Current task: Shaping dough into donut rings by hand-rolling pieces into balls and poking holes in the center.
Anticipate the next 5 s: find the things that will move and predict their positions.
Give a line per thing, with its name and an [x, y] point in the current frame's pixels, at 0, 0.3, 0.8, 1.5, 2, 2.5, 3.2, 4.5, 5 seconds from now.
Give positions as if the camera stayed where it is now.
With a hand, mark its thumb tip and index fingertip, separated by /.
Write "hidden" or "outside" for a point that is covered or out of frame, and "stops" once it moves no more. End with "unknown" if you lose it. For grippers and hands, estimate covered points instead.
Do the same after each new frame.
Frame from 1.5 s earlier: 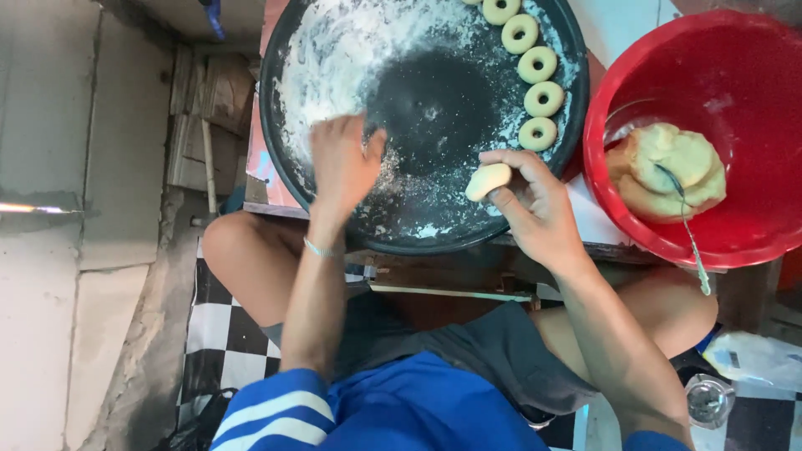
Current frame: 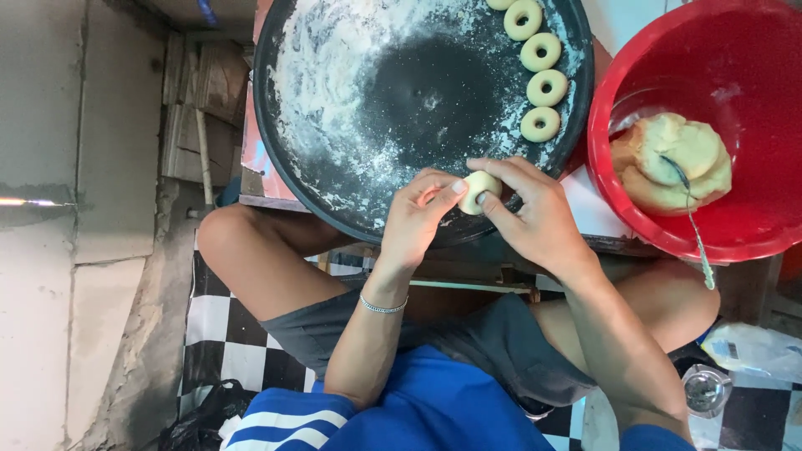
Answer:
left hand: [463, 184]/[470, 190] [471, 190]/[476, 193] [466, 187]/[468, 200] [458, 184]/[467, 209] [455, 177]/[470, 194] [454, 176]/[470, 192] [446, 170]/[463, 185] [456, 177]/[465, 198] [448, 174]/[461, 189]

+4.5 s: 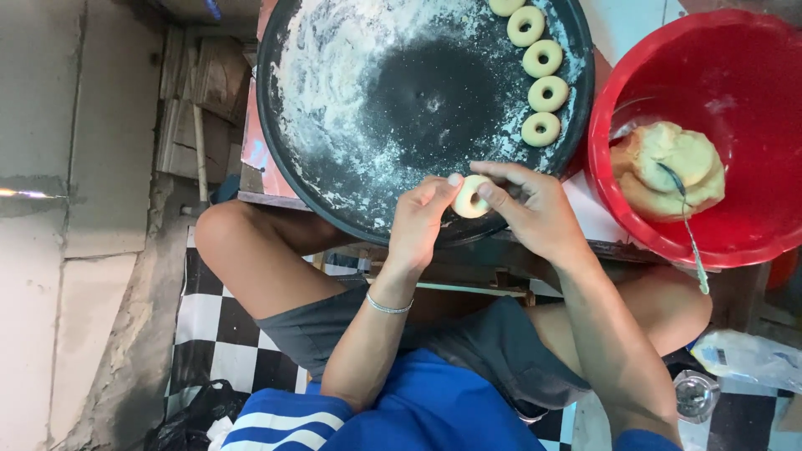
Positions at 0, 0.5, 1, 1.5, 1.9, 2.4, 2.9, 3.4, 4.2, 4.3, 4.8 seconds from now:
left hand: [458, 179]/[466, 201] [450, 177]/[462, 192] [452, 175]/[461, 199] [459, 178]/[472, 196] [458, 176]/[477, 186] [447, 173]/[462, 178] [445, 174]/[459, 185] [451, 176]/[459, 185] [460, 181]/[468, 205] [457, 178]/[466, 205] [453, 178]/[461, 195]

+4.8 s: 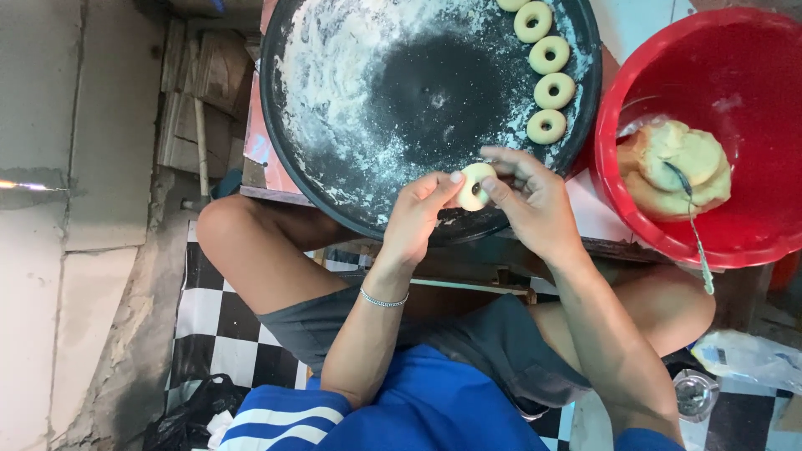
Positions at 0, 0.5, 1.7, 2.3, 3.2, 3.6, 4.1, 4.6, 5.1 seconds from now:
small pale dough piece: [476, 187] [477, 182] [474, 174] [482, 169] [478, 178] [473, 177] [474, 179] stops
left hand: [458, 174]/[466, 192] [457, 174]/[471, 183] [475, 187]/[466, 166] [470, 182]/[462, 154] [468, 183]/[463, 157] [468, 187]/[455, 153] [471, 187]/[449, 145] [467, 183]/[441, 141] [457, 180]/[447, 153]
right hand: [486, 178]/[484, 155] [485, 177]/[485, 154] [485, 179]/[486, 157] [485, 180]/[488, 150] [480, 184]/[489, 159] [475, 188]/[483, 162] [476, 191]/[482, 164] [473, 194]/[478, 167] [471, 199]/[472, 170]

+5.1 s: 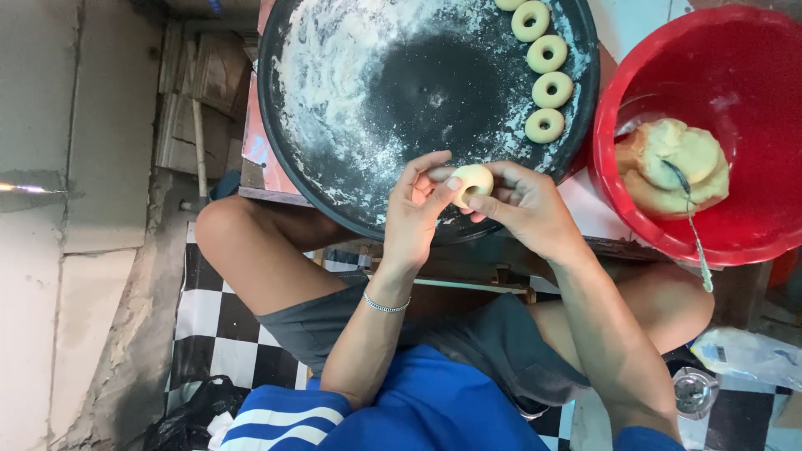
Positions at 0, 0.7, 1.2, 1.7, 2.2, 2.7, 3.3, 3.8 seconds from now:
small pale dough piece: [471, 185] [467, 189] [466, 190] [455, 201] [460, 203] [465, 205] [458, 215] [439, 201]
left hand: [456, 181]/[445, 153] [450, 177]/[445, 156] [448, 174]/[441, 151] [424, 156]/[462, 141] [400, 155]/[485, 136] [393, 158]/[487, 139] [383, 160]/[480, 133] [354, 168]/[450, 128]
right hand: [470, 200]/[471, 171] [475, 192]/[471, 165] [475, 190]/[467, 171] [464, 202]/[457, 175] [444, 231]/[427, 199] [446, 222]/[439, 173] [445, 240]/[439, 187] [437, 262]/[423, 223]

